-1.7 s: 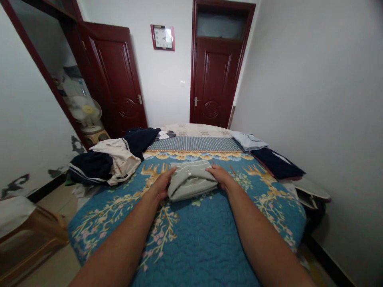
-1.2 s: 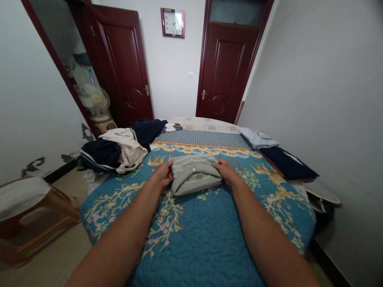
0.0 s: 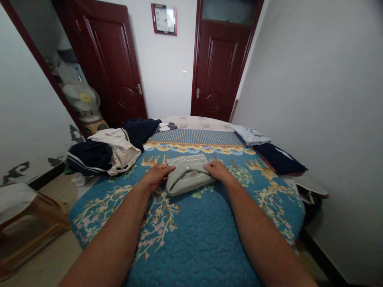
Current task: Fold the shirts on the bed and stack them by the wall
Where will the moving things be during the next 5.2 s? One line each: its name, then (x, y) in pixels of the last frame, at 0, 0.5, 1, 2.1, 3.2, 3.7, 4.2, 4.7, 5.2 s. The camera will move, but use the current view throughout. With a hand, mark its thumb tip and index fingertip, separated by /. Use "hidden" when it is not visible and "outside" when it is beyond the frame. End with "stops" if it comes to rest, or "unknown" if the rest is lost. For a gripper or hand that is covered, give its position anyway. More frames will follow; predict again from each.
left hand: (177, 167)/(173, 171) (175, 164)/(175, 167) (173, 163)/(170, 167) (176, 165)/(173, 169) (172, 164)/(170, 168) (184, 173)/(172, 156) (171, 157)/(177, 164) (175, 157)/(183, 166) (175, 167)/(182, 161)
right hand: (205, 167)/(209, 173) (209, 168)/(214, 175) (210, 173)/(215, 174) (193, 181)/(191, 174) (202, 172)/(201, 172) (208, 168)/(210, 175) (208, 170)/(210, 177) (207, 168)/(207, 172) (213, 158)/(206, 159)

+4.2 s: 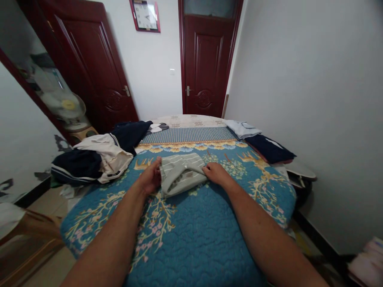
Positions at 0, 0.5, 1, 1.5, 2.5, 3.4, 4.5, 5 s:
gray-green striped polo shirt: (183, 173) (181, 179) (181, 171) (183, 170) (195, 171) (187, 175) (248, 145) (268, 135)
left hand: (163, 158)/(171, 164) (167, 158)/(176, 166) (168, 167)/(176, 161) (172, 167)/(175, 160) (177, 164)/(181, 164) (174, 162)/(175, 160) (177, 166)/(175, 164) unknown
right hand: (203, 167)/(205, 173) (201, 165)/(201, 169) (205, 155)/(199, 156) (194, 166)/(191, 166) (210, 156)/(210, 154) (204, 163)/(199, 161) unknown

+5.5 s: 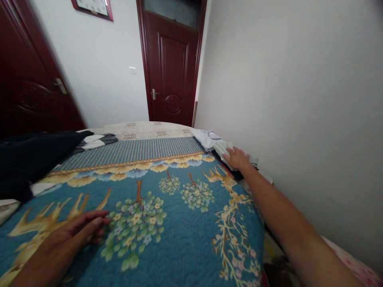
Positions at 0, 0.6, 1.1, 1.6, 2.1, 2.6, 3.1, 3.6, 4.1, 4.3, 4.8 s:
gray-green striped polo shirt: (229, 152) (216, 184) stops
white T-shirt with yellow print: (7, 209) (7, 209) (7, 209) outside outside (72, 187) (113, 207) (167, 210) (164, 210) (163, 222) (165, 228)

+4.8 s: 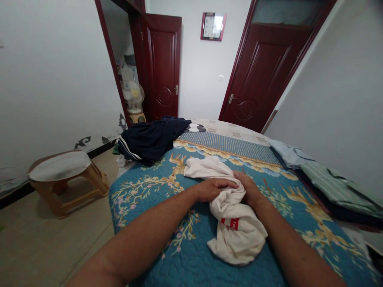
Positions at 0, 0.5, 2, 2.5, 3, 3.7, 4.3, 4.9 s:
white T-shirt with yellow print: (229, 204) (240, 206) (234, 176) (225, 171) (222, 166) (219, 173) (221, 175) (224, 169)
left hand: (232, 196)/(239, 187) (227, 183)/(225, 169) (212, 175)/(209, 179) (183, 146)/(182, 147) (170, 144)/(171, 143) (172, 147)/(171, 149) (181, 166)/(187, 162) (178, 147)/(179, 146)
right hand: (232, 174)/(229, 171) (280, 170)/(283, 168) (291, 177)/(294, 175) (287, 176)/(288, 173) (300, 178)/(304, 176) (295, 177)/(299, 175) (293, 177)/(295, 175) (301, 174)/(299, 176)

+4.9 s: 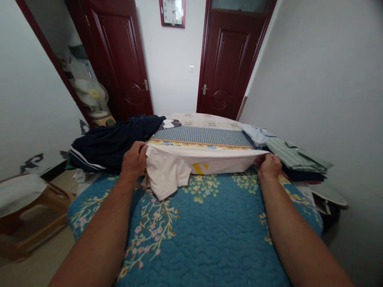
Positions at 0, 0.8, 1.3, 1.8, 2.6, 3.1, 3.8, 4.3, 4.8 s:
white T-shirt with yellow print: (199, 162) (196, 161) (203, 162) (203, 148) (205, 155) (202, 156) (198, 156) stops
left hand: (146, 148)/(148, 148) (146, 150)/(147, 147) (133, 149)/(130, 153) (144, 118)/(142, 113) (156, 169)/(153, 165) (134, 158)/(129, 154) (138, 157)/(135, 154) (131, 160)/(128, 156) unknown
right hand: (265, 152)/(265, 154) (270, 150)/(266, 152) (314, 151)/(309, 153) (245, 120)/(250, 112) (230, 181)/(226, 170) (234, 170)/(230, 168) (262, 168)/(261, 168) (268, 160)/(267, 160) (276, 158)/(276, 157)

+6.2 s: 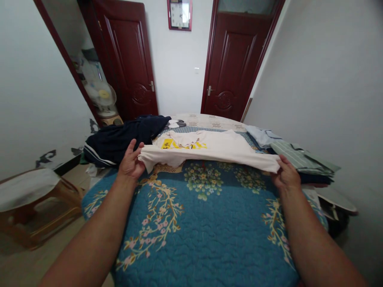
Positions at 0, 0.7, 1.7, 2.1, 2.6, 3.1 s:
white T-shirt with yellow print: (206, 151) (204, 152) (203, 158) (205, 164) stops
left hand: (146, 150)/(136, 140) (156, 155)/(154, 154) unknown

